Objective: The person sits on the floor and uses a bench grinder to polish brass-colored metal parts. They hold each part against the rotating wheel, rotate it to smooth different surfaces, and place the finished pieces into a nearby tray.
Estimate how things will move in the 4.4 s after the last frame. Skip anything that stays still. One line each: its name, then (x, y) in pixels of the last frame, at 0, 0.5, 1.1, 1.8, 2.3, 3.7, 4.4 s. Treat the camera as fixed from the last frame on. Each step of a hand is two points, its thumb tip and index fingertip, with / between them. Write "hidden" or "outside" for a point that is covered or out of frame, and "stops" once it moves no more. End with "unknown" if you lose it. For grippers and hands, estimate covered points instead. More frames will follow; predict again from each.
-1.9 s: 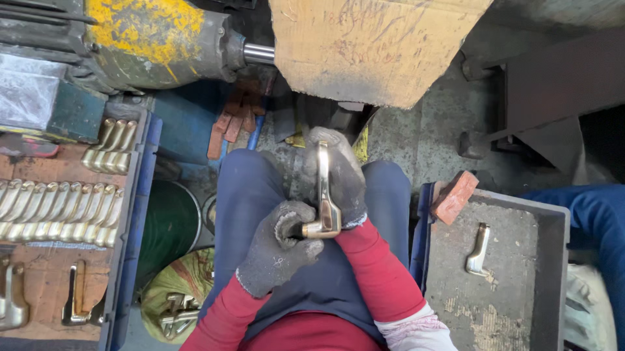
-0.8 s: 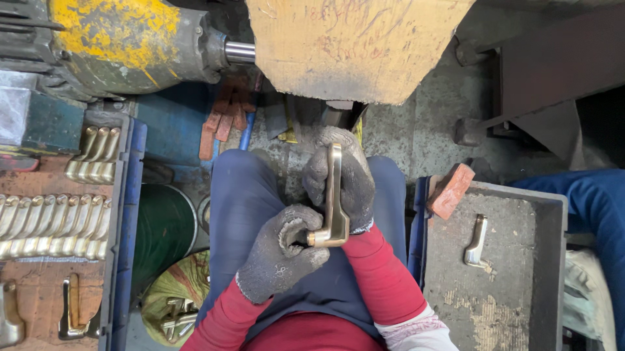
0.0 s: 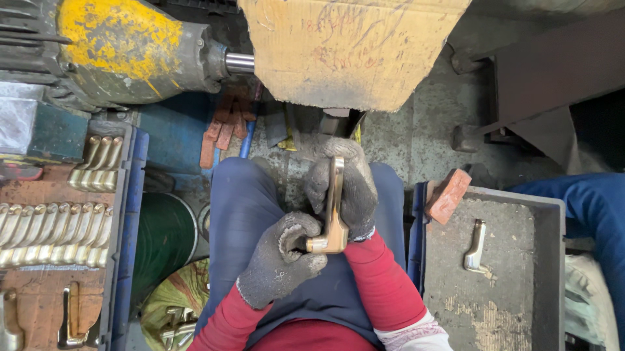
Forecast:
brass lever handle: (334, 213) (326, 220) (325, 223) (334, 207) (327, 208) (327, 161) (327, 161)
reddish polishing compound bar: (448, 196) (448, 196) (448, 196) (448, 196) (448, 196) (445, 167) (452, 201)
left hand: (320, 263)/(315, 234) (312, 249)/(310, 222) (307, 246)/(305, 219) (306, 245)/(307, 208) (350, 222)/(352, 195) (333, 181)/(324, 175) (320, 186)/(321, 158)
right hand: (355, 168)/(334, 149) (346, 190)/(330, 190) (353, 198)/(338, 193) (370, 172)/(361, 156) (343, 199)/(338, 185) (423, 171)/(460, 160) (325, 184)/(321, 163)

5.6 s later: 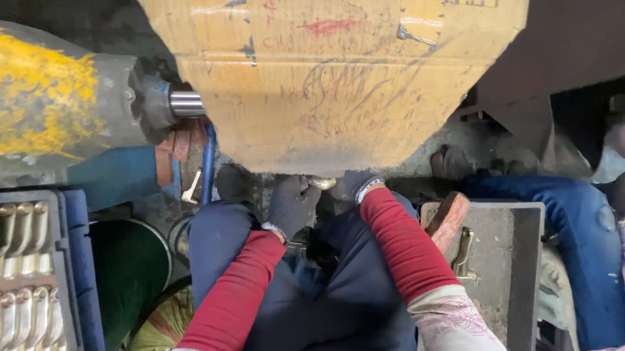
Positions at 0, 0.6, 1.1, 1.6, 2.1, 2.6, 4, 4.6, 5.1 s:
brass lever handle: (322, 182) (318, 177) (323, 185) (324, 184) (319, 179) (317, 173) (316, 177) (316, 181) (257, 171)
left hand: (316, 188)/(310, 184) (311, 180)/(306, 178) (316, 186)/(307, 184) (319, 190)/(310, 188) (313, 180)/(307, 174) (312, 178)/(310, 177) (306, 181)/(301, 181) (303, 186)/(305, 180) (286, 175)/(293, 161)
right hand: (331, 181)/(332, 165) (325, 179)/(326, 163) (330, 191)/(328, 172) (325, 195)/(325, 181) (316, 189)/(321, 182) (315, 189)/(324, 178) (307, 197)/(315, 192) (302, 194)/(303, 196) (303, 228)/(302, 224)

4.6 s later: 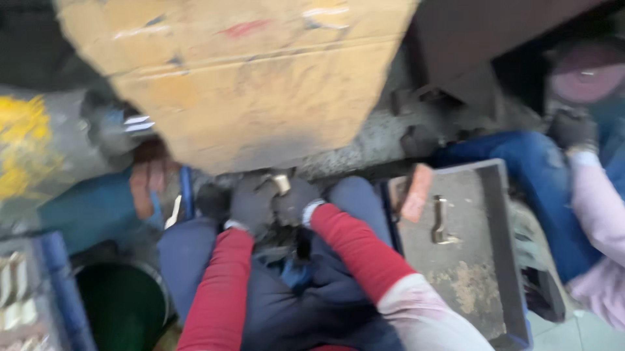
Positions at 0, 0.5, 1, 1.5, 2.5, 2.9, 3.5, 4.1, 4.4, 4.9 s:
brass lever handle: (281, 184) (217, 185) (432, 250) (359, 227) (282, 201) (279, 198) (273, 196) (277, 200) (280, 203) (280, 197)
left hand: (271, 191)/(272, 186) (249, 183)/(254, 170) (239, 185)/(246, 175) (245, 187)/(255, 185) (270, 188)/(270, 178) (270, 186)/(274, 184) (268, 188)/(270, 179) (274, 189)/(279, 182) (276, 188)/(279, 180) (281, 188)/(281, 182)
right hand: (269, 198)/(271, 201) (274, 230)/(274, 227) (421, 243)/(418, 240) (345, 237)/(342, 232) (268, 218)/(258, 202) (264, 213)/(255, 200) (269, 223)/(254, 216) (263, 208)/(262, 218) (266, 231)/(265, 230) (266, 228)/(259, 222)

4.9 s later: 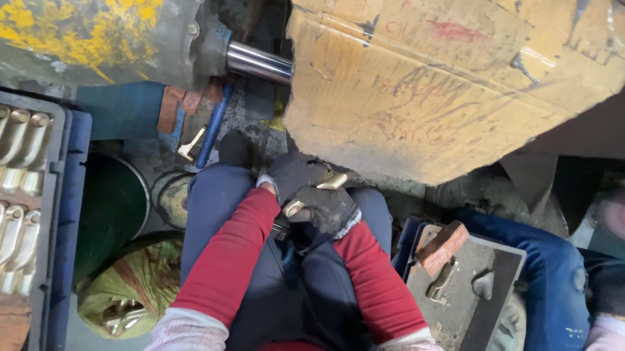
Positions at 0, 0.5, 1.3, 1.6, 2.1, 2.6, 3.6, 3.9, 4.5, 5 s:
brass lever handle: (317, 192) (317, 189) outside outside (324, 198) (319, 184) outside (339, 286) (317, 188) (307, 169)
left hand: (320, 182)/(320, 175) (316, 185)/(315, 176) outside outside/(343, 340) (320, 174)/(319, 171) (315, 163)/(316, 157) outside (315, 295)/(333, 277) (314, 184)/(320, 174) (305, 158)/(311, 151)
right hand: (294, 218)/(290, 210) (301, 200)/(296, 200) (300, 327)/(308, 306) (300, 350)/(315, 313) (307, 214)/(300, 214) (300, 203)/(296, 202) (319, 314)/(323, 297) (312, 295)/(322, 274) (292, 209)/(292, 208) (291, 172)/(297, 180)

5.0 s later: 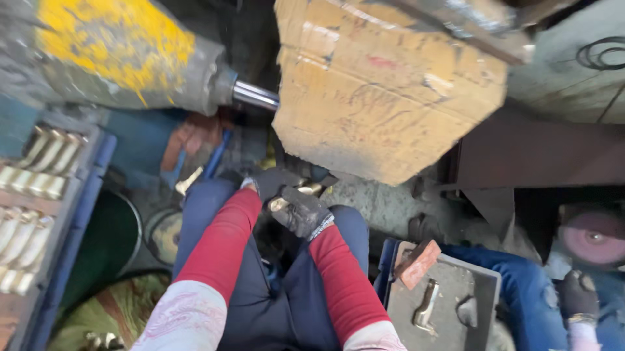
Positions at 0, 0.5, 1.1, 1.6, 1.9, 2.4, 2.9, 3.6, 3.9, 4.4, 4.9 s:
brass lever handle: (298, 195) (313, 231) (326, 193) (313, 199) (312, 240) (322, 206) (318, 193) (317, 221) (320, 210) (310, 216) (314, 231)
left hand: (296, 189)/(301, 183) (310, 240)/(318, 222) (333, 203)/(335, 198) (323, 205)/(317, 205) (318, 265)/(321, 223) (328, 216)/(329, 212) (325, 198)/(322, 199) (319, 246)/(322, 209) (325, 215)/(321, 211) (323, 204)/(318, 200) (313, 259)/(318, 220)
right hand: (284, 194)/(289, 200) (308, 243)/(318, 231) (330, 203)/(335, 195) (311, 211)/(317, 201) (323, 247)/(324, 235) (322, 214)/(320, 191) (314, 208)/(312, 197) (319, 232)/(316, 218) (314, 202)/(308, 204) (306, 211)/(301, 206) (305, 244)/(303, 235)

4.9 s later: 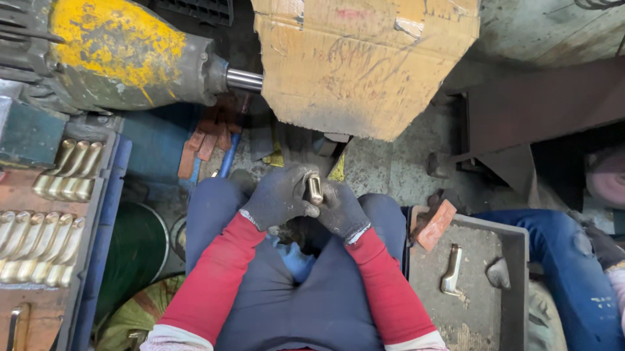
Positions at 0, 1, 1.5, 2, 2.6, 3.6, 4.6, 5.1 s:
brass lever handle: (314, 188) (302, 187) (321, 183) (314, 175) (314, 184) (339, 256) (313, 255) (481, 288)
left hand: (315, 213)/(316, 175) (314, 177)/(305, 170) (313, 202)/(307, 176) (306, 170)/(300, 157) (310, 201)/(296, 176) (291, 281)/(283, 239) (294, 270)/(306, 219) (300, 229)/(310, 212)
right hand: (308, 203)/(305, 195) (298, 186)/(294, 180) (298, 197)/(297, 189) (304, 181)/(297, 178) (300, 197)/(294, 190) (340, 284)/(346, 261) (318, 277)/(323, 253) (464, 282)/(472, 277)

